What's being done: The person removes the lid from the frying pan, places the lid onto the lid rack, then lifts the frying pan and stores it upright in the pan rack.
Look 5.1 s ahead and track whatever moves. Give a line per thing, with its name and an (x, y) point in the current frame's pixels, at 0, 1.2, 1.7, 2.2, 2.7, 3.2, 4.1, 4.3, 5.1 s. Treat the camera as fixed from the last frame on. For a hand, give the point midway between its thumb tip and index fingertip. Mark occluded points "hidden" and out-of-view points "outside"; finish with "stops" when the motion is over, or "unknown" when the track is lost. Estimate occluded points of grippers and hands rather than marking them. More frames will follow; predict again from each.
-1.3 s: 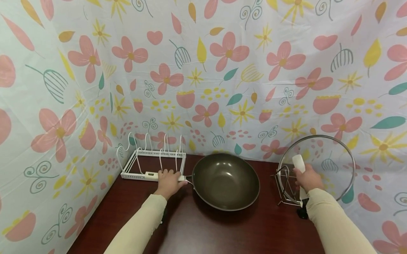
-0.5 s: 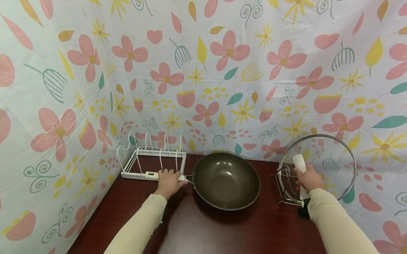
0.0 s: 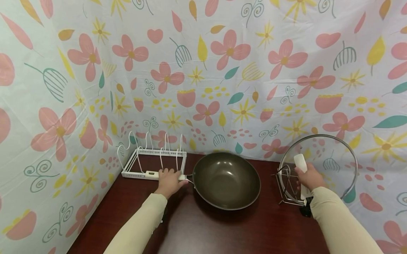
left hand: (191, 178) (191, 178) (191, 178) (188, 177) (179, 177) (169, 176) stops
right hand: (306, 166) (305, 169) (305, 169) (316, 162) (280, 170) (268, 191) (263, 196) (262, 194) (263, 187)

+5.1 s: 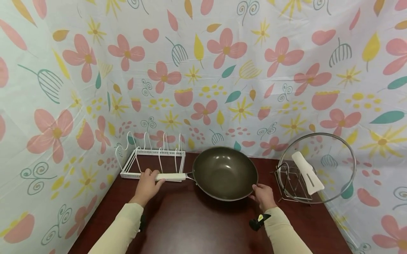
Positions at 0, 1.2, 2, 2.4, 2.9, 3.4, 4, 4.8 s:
right hand: (262, 185) (261, 178) (262, 182) (238, 197) (206, 192) (196, 180) (190, 176) (191, 177)

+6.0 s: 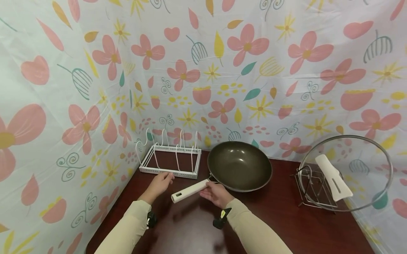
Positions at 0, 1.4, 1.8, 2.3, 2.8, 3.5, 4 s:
white frying pan with dark interior: (239, 167) (234, 166) (232, 166) stops
left hand: (179, 176) (216, 194) (227, 196) (237, 198) (240, 199) (244, 198) (249, 197)
right hand: (211, 184) (230, 199) (237, 201) (240, 201) unknown

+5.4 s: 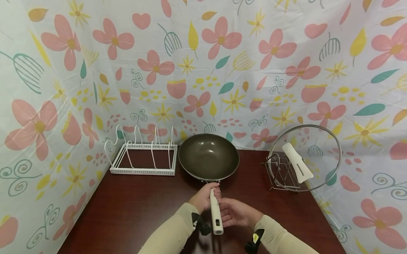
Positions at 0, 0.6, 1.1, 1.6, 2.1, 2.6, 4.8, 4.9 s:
white frying pan with dark interior: (209, 158) (209, 158) (209, 158) (208, 156) (202, 145) (202, 132) (176, 106) (173, 106)
left hand: (224, 187) (224, 187) (224, 187) (226, 186) (224, 181) (223, 173) (196, 157) (194, 157)

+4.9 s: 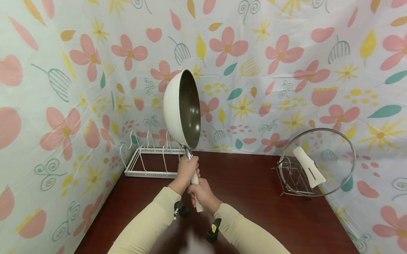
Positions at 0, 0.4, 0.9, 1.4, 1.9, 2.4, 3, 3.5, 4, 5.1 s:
white frying pan with dark interior: (182, 111) (177, 110) (170, 109) (163, 108) (158, 109) (154, 110) (153, 114) (153, 117) (154, 121) (154, 128)
left hand: (203, 159) (196, 158) (187, 157) (180, 156) (175, 157) (170, 158) (169, 160) (168, 162) (167, 164) (168, 170)

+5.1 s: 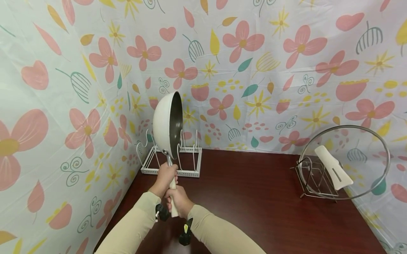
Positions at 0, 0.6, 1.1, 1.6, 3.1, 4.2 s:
white frying pan with dark interior: (168, 127) (169, 132) (170, 135) (171, 138) stops
left hand: (182, 168) (183, 172) (183, 173) (184, 176) (184, 179) (183, 179)
right hand: (172, 196) (173, 197) (173, 200) (173, 203) stops

